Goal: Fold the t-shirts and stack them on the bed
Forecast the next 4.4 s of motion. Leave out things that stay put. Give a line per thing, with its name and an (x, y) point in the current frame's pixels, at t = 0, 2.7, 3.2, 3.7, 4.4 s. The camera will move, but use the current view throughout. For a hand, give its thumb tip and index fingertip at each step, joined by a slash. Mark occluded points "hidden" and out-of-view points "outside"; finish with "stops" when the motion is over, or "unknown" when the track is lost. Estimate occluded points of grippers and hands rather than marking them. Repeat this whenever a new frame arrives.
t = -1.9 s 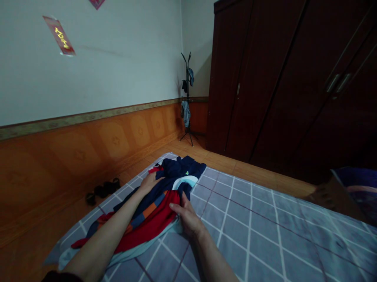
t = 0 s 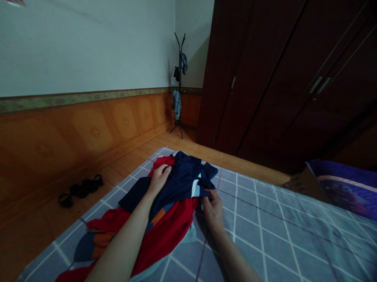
navy t-shirt with white and light blue sleeve stripes: (178, 179) hidden hidden outside outside
pile of red, striped and pale blue t-shirts: (153, 235) (153, 235) (153, 235) (153, 235) (146, 224)

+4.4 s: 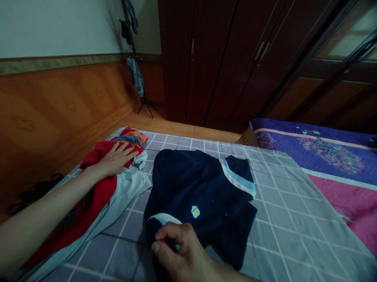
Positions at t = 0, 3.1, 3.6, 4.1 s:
navy t-shirt with white and light blue sleeve stripes: (203, 200) hidden hidden (187, 208)
pile of red, striped and pale blue t-shirts: (97, 192) outside stops

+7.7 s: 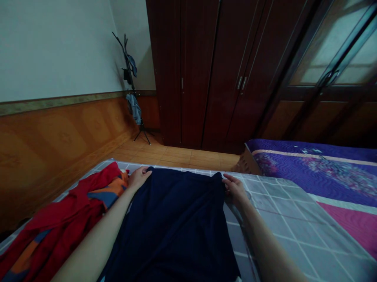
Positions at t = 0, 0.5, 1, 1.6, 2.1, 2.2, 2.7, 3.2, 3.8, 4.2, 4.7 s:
navy t-shirt with white and light blue sleeve stripes: (176, 231) (173, 229) (171, 231) (173, 233) (174, 230) (175, 230) (175, 230) (180, 237) (180, 237) (180, 237) (183, 234)
pile of red, striped and pale blue t-shirts: (59, 227) (59, 227) (59, 227) (59, 227) (59, 227) (59, 227) (59, 227) (59, 227) (59, 227) outside outside
left hand: (152, 171)/(150, 169) (145, 167)/(143, 164) (146, 168)/(145, 164) (145, 173)/(149, 167) (145, 165)/(144, 166) (146, 164)/(144, 166) (150, 167)/(147, 159) (153, 172)/(150, 165) (138, 200)/(143, 186) (66, 239)/(89, 225) outside
right hand: (222, 179)/(222, 173) (218, 180)/(219, 175) (215, 179)/(216, 184) (219, 184)/(213, 177) (221, 176)/(220, 177) (221, 174)/(219, 178) (219, 177)/(220, 171) (209, 182)/(211, 176) stops

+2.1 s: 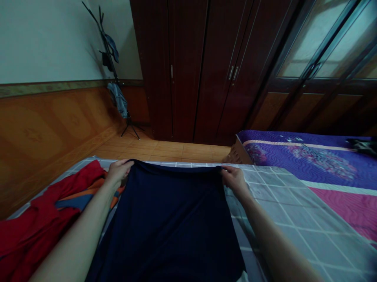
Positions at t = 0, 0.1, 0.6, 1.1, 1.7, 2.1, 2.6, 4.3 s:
navy t-shirt with white and light blue sleeve stripes: (171, 230) (171, 230) (172, 229) (177, 236) (177, 236) (177, 236) (180, 232) (178, 262)
pile of red, striped and pale blue t-shirts: (41, 223) (41, 223) (41, 223) (41, 223) (41, 223) outside hidden hidden
left hand: (134, 162)/(133, 164) (135, 161)/(133, 164) (140, 164)/(136, 155) (143, 169)/(140, 162) (127, 203)/(132, 187) (30, 265)/(64, 241) outside outside
right hand: (219, 169)/(217, 170) (219, 167)/(217, 171) (216, 170)/(217, 163) (206, 177)/(208, 170) (206, 176)/(208, 169) (206, 176)/(208, 170) (206, 176)/(208, 170) outside

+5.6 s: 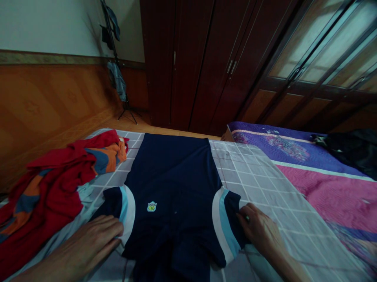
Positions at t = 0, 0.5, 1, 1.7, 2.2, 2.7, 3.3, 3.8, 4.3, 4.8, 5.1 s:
navy t-shirt with white and light blue sleeve stripes: (175, 200) (175, 201) (174, 202) (173, 203) (173, 202) (173, 201) (179, 188) (180, 192) stops
left hand: (117, 238)/(117, 245) (128, 271)/(155, 235) unknown
right hand: (241, 213)/(242, 219) (245, 217)/(249, 215) (252, 219)/(256, 229) (237, 212)/(232, 210) (227, 225)/(225, 228) (240, 249)/(228, 236) (221, 231)/(221, 237) (151, 259)/(141, 225) outside/(123, 239) stops

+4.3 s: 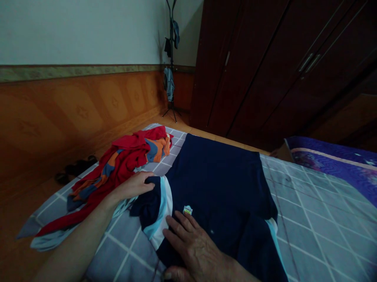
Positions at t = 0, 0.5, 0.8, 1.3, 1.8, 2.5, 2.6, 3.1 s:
left hand: (154, 184)/(155, 184) (166, 176)/(172, 171) (163, 179)/(171, 173) (158, 187)/(154, 187) (152, 196)/(159, 180) (166, 216)/(180, 194) (168, 205)/(177, 196) (162, 217)/(166, 219)
right hand: outside/(163, 231) outside/(162, 232) outside/(162, 232) outside/(162, 233) outside/(162, 233) outside/(162, 235) (164, 280)/(162, 238) (176, 248)/(171, 241)

